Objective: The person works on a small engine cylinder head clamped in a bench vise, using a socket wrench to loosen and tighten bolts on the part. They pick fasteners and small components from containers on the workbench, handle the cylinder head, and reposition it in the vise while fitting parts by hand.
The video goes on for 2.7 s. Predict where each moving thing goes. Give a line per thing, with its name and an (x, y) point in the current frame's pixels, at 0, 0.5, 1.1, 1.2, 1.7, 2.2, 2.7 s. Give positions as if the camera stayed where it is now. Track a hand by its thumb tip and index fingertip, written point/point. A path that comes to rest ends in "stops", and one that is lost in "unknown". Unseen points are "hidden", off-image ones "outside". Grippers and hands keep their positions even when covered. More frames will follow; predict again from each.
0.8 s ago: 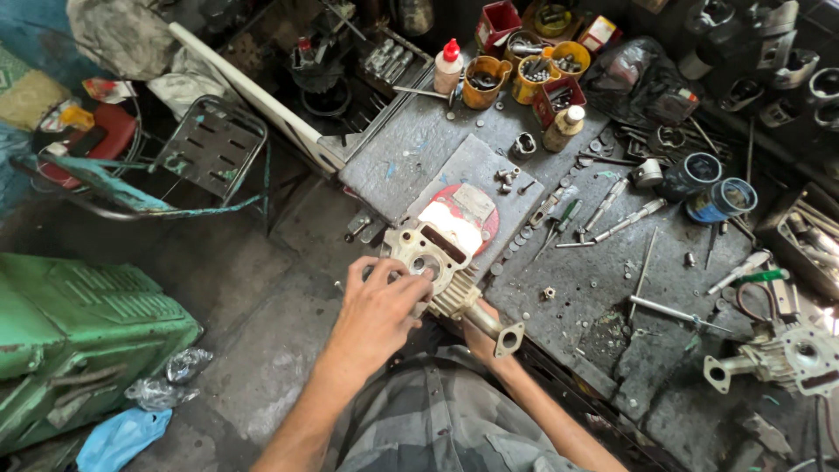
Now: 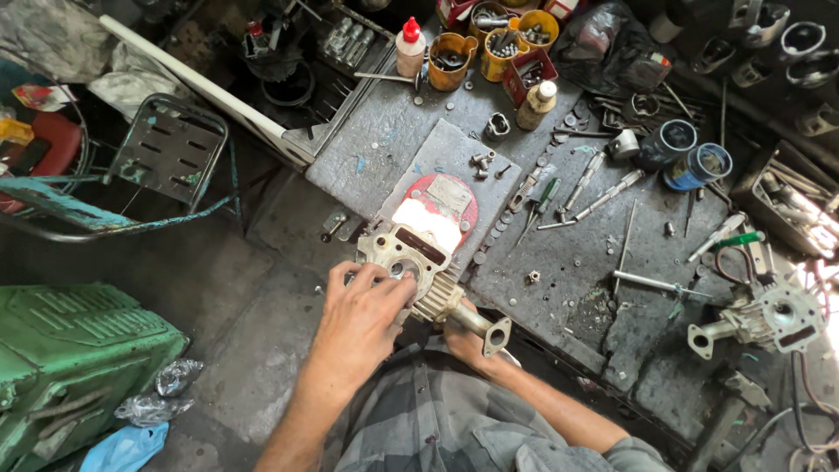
right hand: (443, 316)/(437, 301) (435, 314)/(433, 306) (436, 309)/(435, 292) (444, 306)/(443, 287) (452, 307)/(442, 297) (441, 322)/(433, 310) (440, 337)/(438, 318)

